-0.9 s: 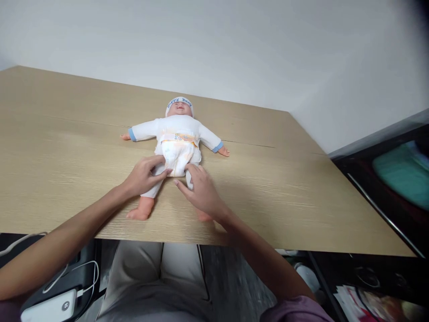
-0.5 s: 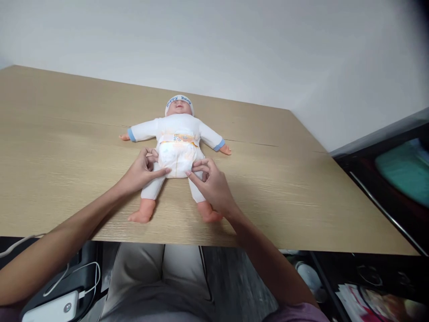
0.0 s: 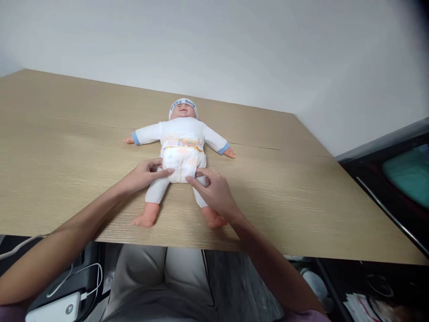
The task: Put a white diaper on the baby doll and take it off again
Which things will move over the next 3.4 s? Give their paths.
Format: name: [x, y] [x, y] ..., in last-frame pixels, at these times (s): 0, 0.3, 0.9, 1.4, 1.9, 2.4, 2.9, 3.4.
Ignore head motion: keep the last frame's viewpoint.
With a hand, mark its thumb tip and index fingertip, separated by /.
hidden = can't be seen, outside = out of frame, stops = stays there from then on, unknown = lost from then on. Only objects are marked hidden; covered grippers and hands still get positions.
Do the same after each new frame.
baby doll in white outfit: [182, 148] [182, 148] [182, 148] [182, 146] [205, 313] outside outside outside
white diaper: [181, 162] [182, 161] [182, 161] [182, 158] outside outside outside outside
left hand: [177, 171]/[172, 173] [174, 163]/[175, 164] [163, 167]/[165, 167] [162, 138]/[155, 129] [143, 316]/[142, 277] outside outside outside
right hand: [187, 175]/[191, 178] [190, 171]/[195, 178] [203, 180]/[200, 174] [206, 141]/[209, 135] [242, 241]/[228, 218] [193, 277]/[186, 265] [208, 306]/[204, 305] [210, 278]/[206, 275]

